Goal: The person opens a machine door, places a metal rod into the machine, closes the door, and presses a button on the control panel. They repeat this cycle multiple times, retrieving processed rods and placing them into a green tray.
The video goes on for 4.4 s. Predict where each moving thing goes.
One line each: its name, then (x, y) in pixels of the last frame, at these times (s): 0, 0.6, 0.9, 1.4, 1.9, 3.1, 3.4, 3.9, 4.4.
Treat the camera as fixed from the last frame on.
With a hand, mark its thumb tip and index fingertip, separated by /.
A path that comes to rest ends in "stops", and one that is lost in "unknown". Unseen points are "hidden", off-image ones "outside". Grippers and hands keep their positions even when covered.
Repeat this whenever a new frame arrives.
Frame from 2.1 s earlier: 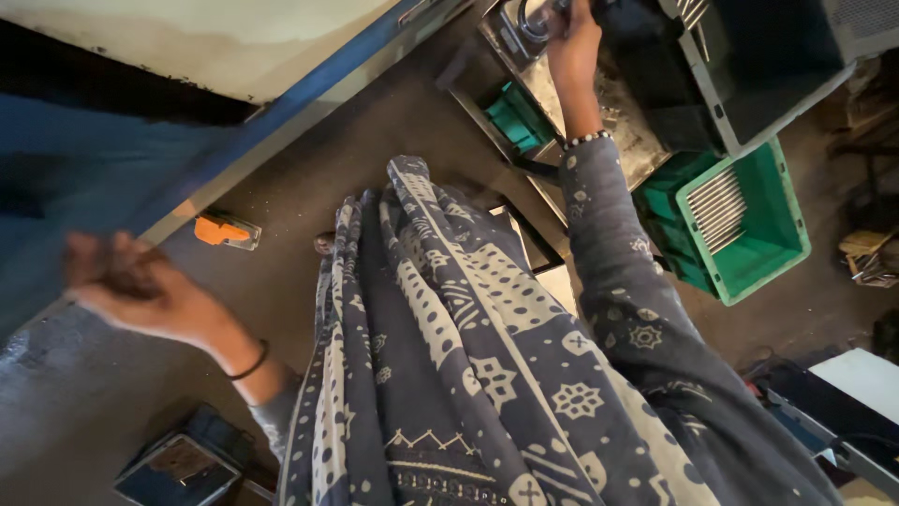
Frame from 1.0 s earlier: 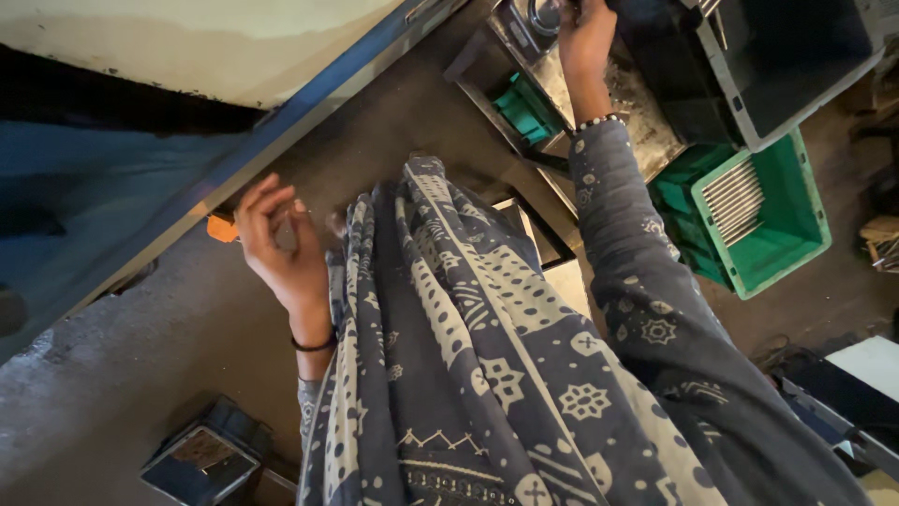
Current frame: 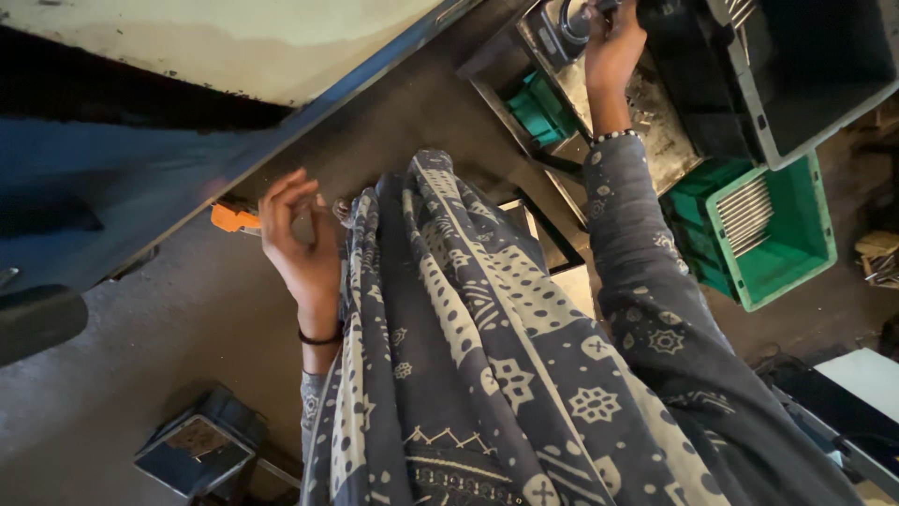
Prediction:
steel rod: hidden (713, 198) (668, 185) (613, 153) (619, 153) (659, 189) (763, 262) (756, 241) hidden
small flat metal gauge: hidden (634, 115) (648, 118) (621, 141) (649, 154) (704, 190) (656, 130) (655, 148) (653, 158)
left hand: (317, 206)/(314, 188) (493, 168)/(500, 155) (608, 138)/(661, 124) (599, 144)/(616, 138) (621, 156)/(640, 151) (634, 197)/(651, 194) (600, 130)/(615, 127) (581, 150)/(609, 130) (521, 219)/(533, 213)
right hand: (593, 0)/outside (693, 191)/(682, 194) (663, 190)/(638, 196) (610, 164)/(594, 167) (615, 172)/(599, 175) (657, 198)/(639, 205) (755, 254)/(742, 254) (748, 220)/(775, 224) (576, 254)/(587, 244)

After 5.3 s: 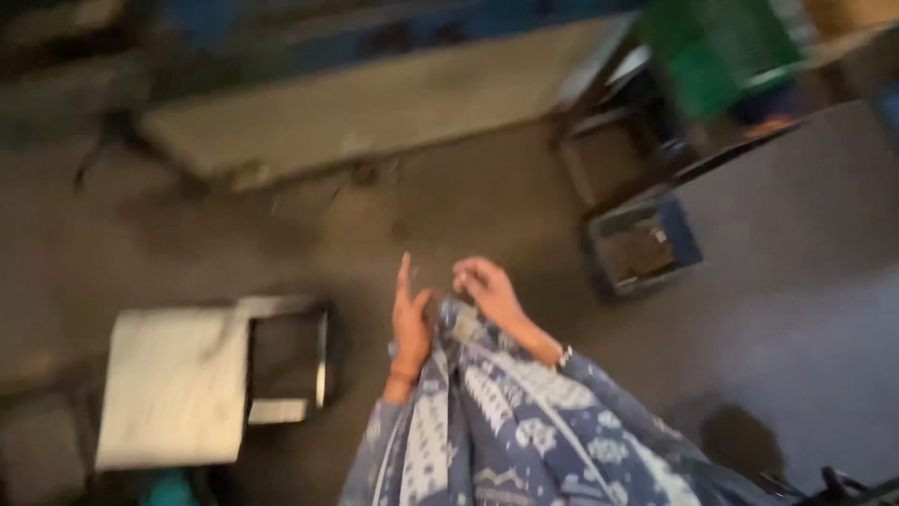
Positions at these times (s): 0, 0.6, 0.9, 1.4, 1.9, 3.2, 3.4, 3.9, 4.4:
left hand: (427, 299)/(436, 291) (547, 177)/(561, 170) outside outside outside outside outside outside outside
right hand: (461, 274)/(456, 270) (591, 166)/(587, 161) (692, 95)/(691, 90) (750, 51)/(769, 46) (749, 62)/(742, 69) outside outside outside outside

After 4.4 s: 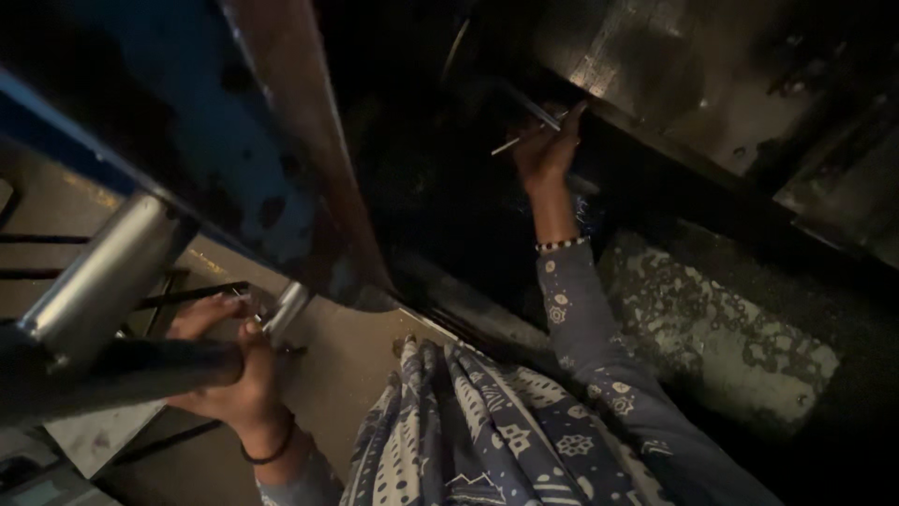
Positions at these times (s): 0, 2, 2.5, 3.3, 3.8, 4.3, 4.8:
blue sliding machine door with bar handle: (169, 148) hidden hidden (545, 283) (611, 503) stops
steel rod: (523, 138) outside outside outside outside outside outside
right hand: (586, 107)/(547, 112) outside outside outside outside outside outside

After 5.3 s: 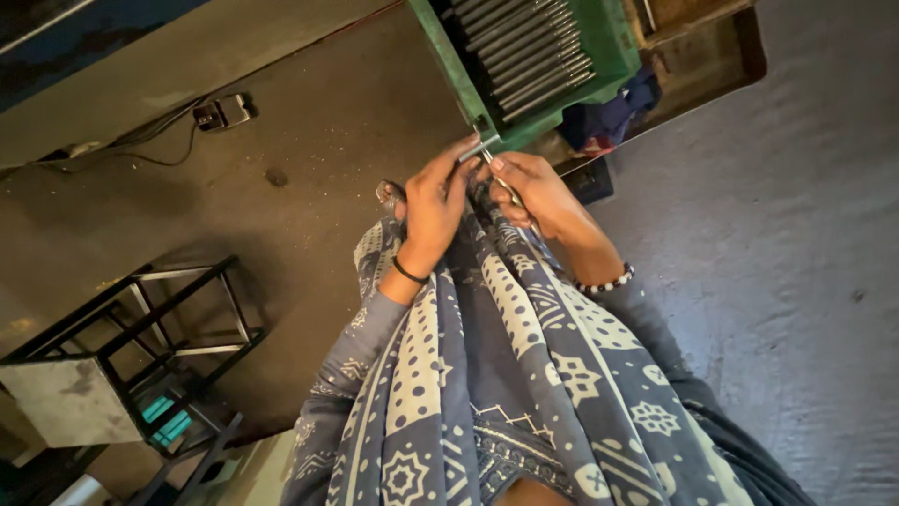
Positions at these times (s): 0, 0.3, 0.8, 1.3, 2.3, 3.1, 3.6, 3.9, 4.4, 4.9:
steel rod: (508, 188) (692, 141) (509, 136) (229, 305) (46, 499) (95, 447) (65, 485) outside outside outside
small flat metal gauge: (476, 148) (462, 173) (446, 173) hidden hidden hidden hidden hidden hidden hidden
metal stool with square white top: (73, 401) (73, 401) (73, 401) (73, 401) outside outside outside outside outside hidden
left hand: (468, 160)/(476, 133) (458, 183)/(458, 166) (455, 168)/(451, 150) (302, 352)/(297, 347) (116, 437)/(139, 431) (147, 436)/(169, 418) (149, 462)/(160, 461) outside outside outside
right hand: (497, 165)/(488, 182) (721, 108)/(703, 101) (509, 135)/(488, 131) (248, 307)/(241, 296) (41, 500)/(42, 496) (84, 451)/(86, 444) (61, 487)/(62, 483) outside outside outside

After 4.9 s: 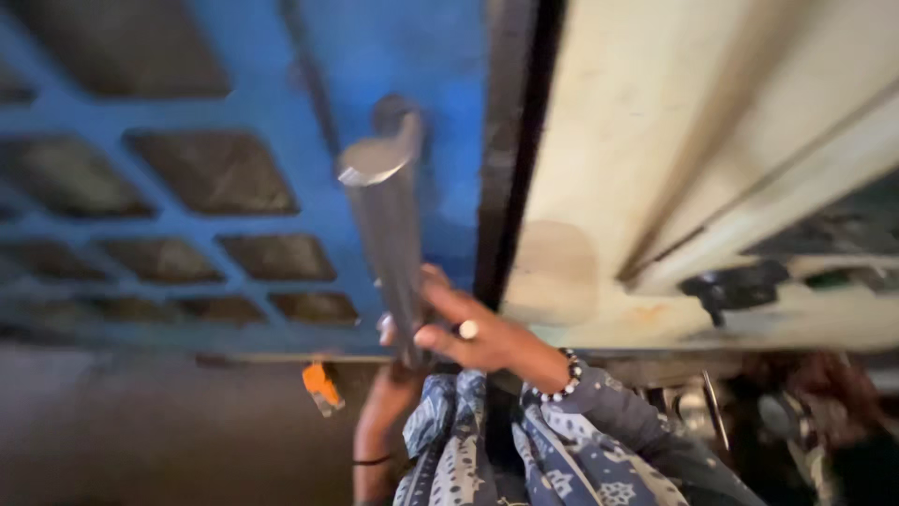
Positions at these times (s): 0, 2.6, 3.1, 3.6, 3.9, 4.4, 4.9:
steel rod: (461, 330) (420, 268) (408, 278) (398, 271) (403, 267) stops
right hand: (423, 337)/(390, 285) (409, 234)/(394, 232) (394, 244)/(376, 229) (383, 239)/(384, 181) (387, 238)/(386, 177) stops

